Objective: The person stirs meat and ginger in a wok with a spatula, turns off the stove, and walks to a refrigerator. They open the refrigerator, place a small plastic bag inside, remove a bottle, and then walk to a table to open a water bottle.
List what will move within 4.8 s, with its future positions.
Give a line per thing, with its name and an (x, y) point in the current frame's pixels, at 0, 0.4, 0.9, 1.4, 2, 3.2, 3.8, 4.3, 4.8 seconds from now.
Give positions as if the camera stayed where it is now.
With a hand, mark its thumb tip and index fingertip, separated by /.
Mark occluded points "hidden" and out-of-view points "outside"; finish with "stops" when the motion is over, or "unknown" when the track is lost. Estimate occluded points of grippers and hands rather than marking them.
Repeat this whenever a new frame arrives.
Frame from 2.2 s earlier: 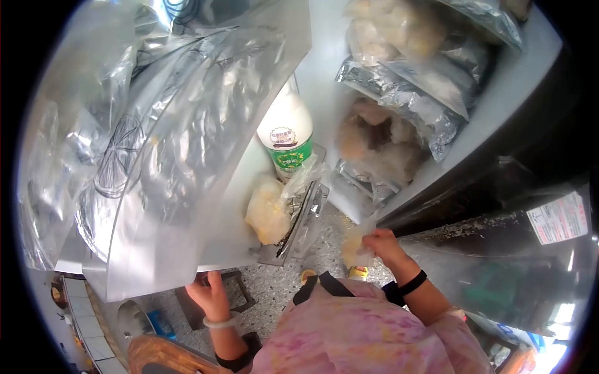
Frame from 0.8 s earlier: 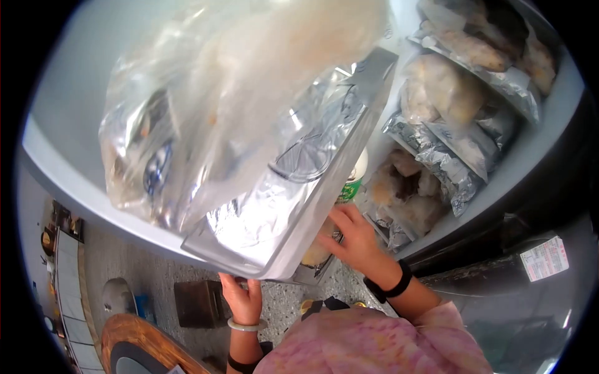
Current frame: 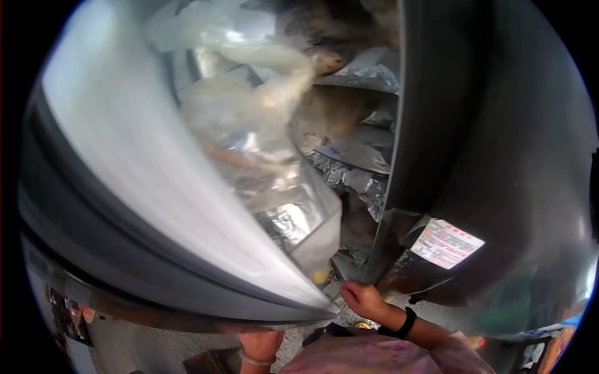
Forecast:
refrigerator door: (159, 196) (118, 200) (108, 183) (111, 167) (105, 171) (288, 152) (288, 152) hidden hidden
white bottle with green label: (263, 213) (273, 205) (265, 205) (265, 208) (265, 209) hidden hidden hidden hidden
left hand: (279, 321)/(275, 308) (248, 328)/(244, 317) (234, 317)/(227, 308) (225, 317)/(221, 307) (232, 314)/(226, 306) (272, 338)/(270, 336) (221, 339)/(225, 343) (179, 281)/(182, 287) (156, 239)/(157, 245)
right hand: (343, 291)/(344, 289) (261, 206)/(283, 171) (251, 200)/(268, 175) (253, 213)/(263, 177) (262, 213)/(274, 182) (305, 307)/(307, 306) (251, 284)/(259, 282) (211, 230)/(216, 229) (169, 166)/(172, 166)

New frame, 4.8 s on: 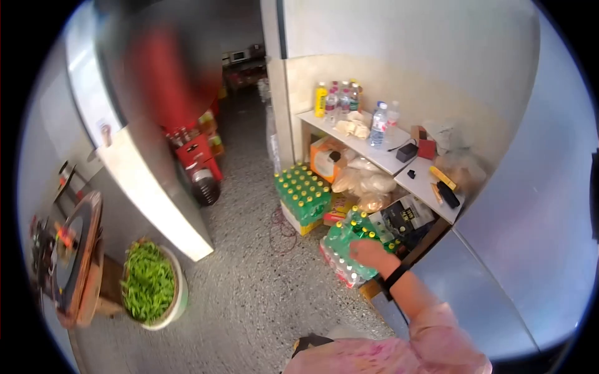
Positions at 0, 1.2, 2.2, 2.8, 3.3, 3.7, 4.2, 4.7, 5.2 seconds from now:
clear water bottle with red and white label: (378, 126) (291, 133) (243, 183) (226, 148) (214, 120) (210, 117) (205, 114) stops
small white bottle cap: (383, 107) (296, 104) (245, 95) (273, 125) (281, 129) (281, 131) (281, 136) (280, 137) (278, 139)
left hand: (263, 351)/(258, 352) (276, 160)/(258, 142) (234, 164)/(230, 152) (217, 114)/(210, 105) (205, 91)/(201, 83) unknown
right hand: (351, 252)/(354, 249) (289, 109)/(295, 105) (248, 109)/(240, 103) (275, 131)/(268, 123) (283, 136)/(278, 128) (282, 136)/(276, 127) (282, 142)/(276, 131) (281, 143)/(274, 133) (280, 144)/(272, 136)

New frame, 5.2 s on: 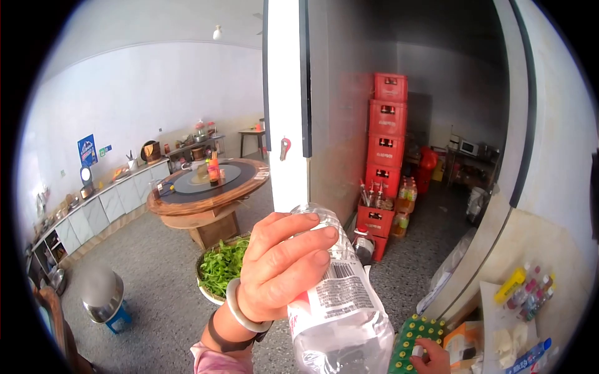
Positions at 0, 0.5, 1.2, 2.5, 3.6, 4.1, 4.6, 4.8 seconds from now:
clear water bottle with red and white label: (335, 295) (338, 295) (342, 291) (412, 353) outside outside hidden hidden
small white bottle cap: (417, 352) (416, 352) (413, 348) hidden outside hidden hidden hidden
left hand: (327, 272)/(324, 253) (328, 272)/(326, 253) (329, 265)/(328, 249) (393, 373)/(409, 347) outside/(491, 366) (346, 373)/(341, 367) outside outside
right hand: (413, 358)/(419, 338) (409, 357)/(418, 342) (408, 354)/(416, 337) (434, 363)/(445, 348) (514, 371)/outside unknown

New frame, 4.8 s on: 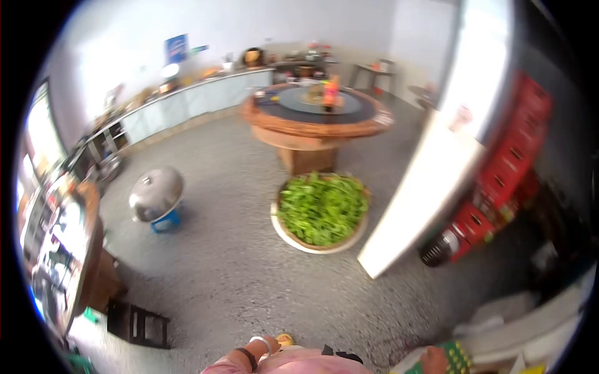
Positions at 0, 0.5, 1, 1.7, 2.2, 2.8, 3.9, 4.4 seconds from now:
left hand: (281, 344)/(275, 343) (232, 304)/(229, 305) (214, 215)/(213, 222) (185, 157)/(184, 162) unknown
right hand: (424, 352)/(428, 348) (349, 281)/(354, 281) (236, 168)/(237, 170) (219, 131)/(221, 133) unknown

